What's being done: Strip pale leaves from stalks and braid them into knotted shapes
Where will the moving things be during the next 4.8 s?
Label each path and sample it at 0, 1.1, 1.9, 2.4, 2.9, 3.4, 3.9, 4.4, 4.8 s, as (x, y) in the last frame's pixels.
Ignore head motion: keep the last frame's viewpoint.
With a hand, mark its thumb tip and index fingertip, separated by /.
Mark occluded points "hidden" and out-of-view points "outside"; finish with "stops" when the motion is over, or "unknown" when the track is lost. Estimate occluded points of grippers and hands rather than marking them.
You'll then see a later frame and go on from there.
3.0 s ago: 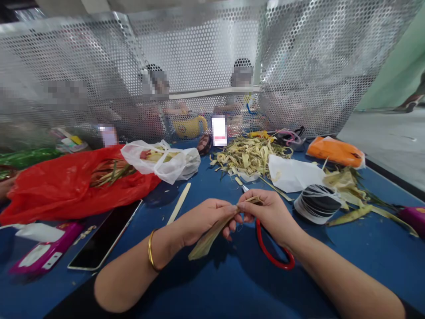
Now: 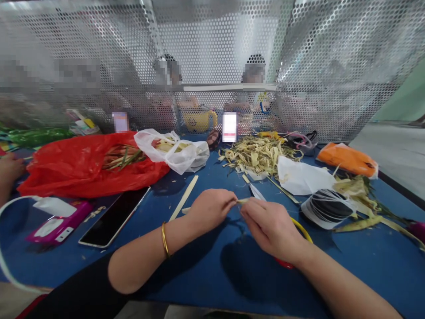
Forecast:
bundle of pale leaf strips: (231, 203) (240, 195) (240, 184) (253, 207) (244, 234) (238, 194) (221, 222) (225, 227) (230, 228)
left hand: (236, 203)/(237, 209) (236, 198)/(236, 206) (234, 191)/(235, 196) (244, 209)/(246, 216) (237, 228)/(238, 236) (234, 200)/(235, 208) (244, 198)/(242, 206) (238, 199)/(242, 202) (238, 196)/(241, 198)
right hand: (248, 214)/(247, 225) (241, 231)/(242, 242) (247, 204)/(248, 216) (255, 192)/(259, 201) (242, 211)/(246, 222) (240, 206)/(241, 215) (251, 194)/(252, 201) (244, 197)/(245, 203) (238, 204)/(236, 210)

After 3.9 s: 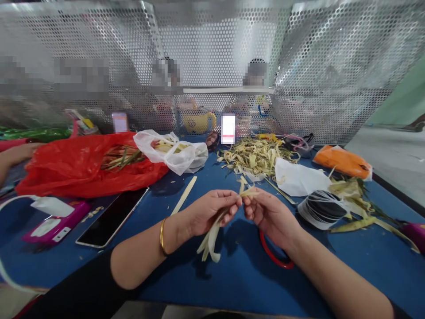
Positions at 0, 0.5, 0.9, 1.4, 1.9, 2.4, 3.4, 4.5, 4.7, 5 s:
bundle of pale leaf strips: (218, 222) (223, 227) (227, 228) (235, 229) (232, 231) (223, 229) (229, 232) (230, 235) (229, 240) (228, 244)
left hand: (241, 198)/(239, 207) (236, 199)/(239, 203) (235, 197)/(238, 198) (240, 200)/(242, 201) (241, 202)/(240, 205) (235, 202)/(231, 197) (236, 201)/(236, 206) (240, 198)/(236, 203) (244, 205)/(238, 211) (242, 211)/(236, 218)
right hand: (248, 195)/(248, 201) (242, 197)/(242, 203) (235, 205)/(233, 210) (240, 202)/(242, 212) (237, 203)/(240, 211) (235, 207)/(239, 213) (243, 204)/(245, 214) (243, 204)/(246, 213) (243, 200)/(245, 207) (238, 202)/(241, 210)

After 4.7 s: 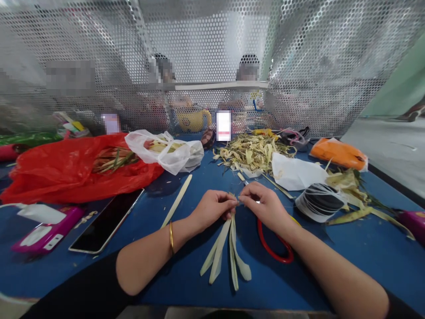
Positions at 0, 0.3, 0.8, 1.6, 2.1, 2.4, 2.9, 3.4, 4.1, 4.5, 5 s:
bundle of pale leaf strips: (228, 237) (227, 242) (228, 246) (228, 250) (227, 245) stops
left hand: (241, 202)/(236, 208) (240, 208)/(234, 216) (240, 213)/(244, 218) (242, 215)/(246, 222) (243, 205)/(242, 217) (243, 205)/(245, 216) (243, 203)/(240, 214) (243, 202)/(240, 212) (243, 201)/(242, 211) (244, 203)/(239, 213) (244, 205)/(240, 215)

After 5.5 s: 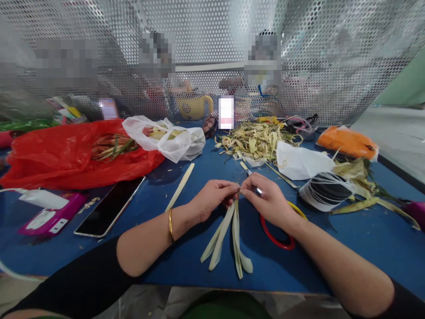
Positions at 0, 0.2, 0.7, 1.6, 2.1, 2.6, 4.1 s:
bundle of pale leaf strips: (230, 226) (229, 225) (230, 226) (215, 214) (214, 215) (216, 213) (216, 209)
left hand: (244, 188)/(241, 195) (244, 192)/(240, 192) (248, 199)/(242, 195) (237, 193)/(238, 192) (234, 188)/(238, 188) (241, 189)/(238, 190) (240, 186)/(237, 187)
right hand: (243, 189)/(246, 196) (241, 195)/(244, 202) (243, 194)/(237, 196) (243, 194)/(241, 199) (240, 194)/(239, 201) (239, 192)/(236, 193) (242, 188)/(245, 193)

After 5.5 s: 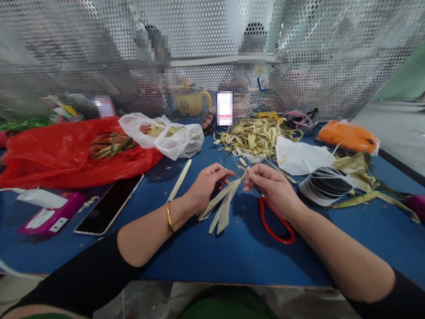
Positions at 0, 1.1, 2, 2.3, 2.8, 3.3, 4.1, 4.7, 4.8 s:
bundle of pale leaf strips: (226, 198) (225, 209) (228, 218) (228, 218) (225, 214) stops
left hand: (231, 171)/(228, 176) (238, 176)/(233, 183) (247, 189)/(241, 193) (245, 185)/(240, 190) (243, 181)/(238, 185) (244, 182)/(238, 185) (242, 188)/(237, 185) (243, 191)/(239, 189) (242, 190)/(239, 188)
right hand: (248, 174)/(250, 180) (243, 181)/(247, 187) (245, 183)/(239, 181) (245, 190)/(240, 189) (243, 184)/(244, 189) (242, 186)/(241, 188) (241, 194)/(245, 197) (246, 195)/(233, 178) (246, 196)/(233, 181)

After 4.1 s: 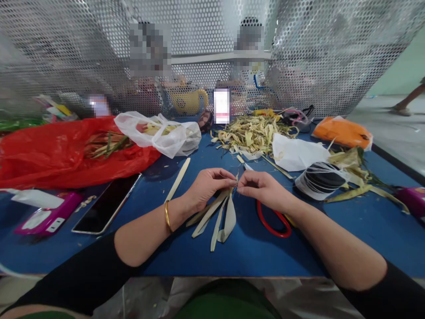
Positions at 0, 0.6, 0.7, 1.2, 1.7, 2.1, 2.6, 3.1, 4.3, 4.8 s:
bundle of pale leaf strips: (221, 209) (221, 209) (221, 210) (219, 209) (216, 211) (222, 210) (222, 202) (224, 202) (230, 204) (214, 198)
left hand: (239, 184)/(234, 181) (240, 187)/(236, 185) (239, 186)/(236, 184) (234, 183)/(235, 183) (230, 178)/(232, 179) (235, 179)/(233, 182) (226, 173)/(224, 180) (228, 168)/(225, 175) (247, 188)/(242, 187) (237, 174)/(232, 180)
right hand: (238, 189)/(242, 193) (243, 191)/(229, 174) (243, 191)/(230, 177) (241, 186)/(235, 177) (236, 183)/(233, 178) (235, 183)/(234, 186) (242, 174)/(243, 178) (239, 173)/(243, 181) (242, 171)/(241, 175) (239, 185)/(236, 191)

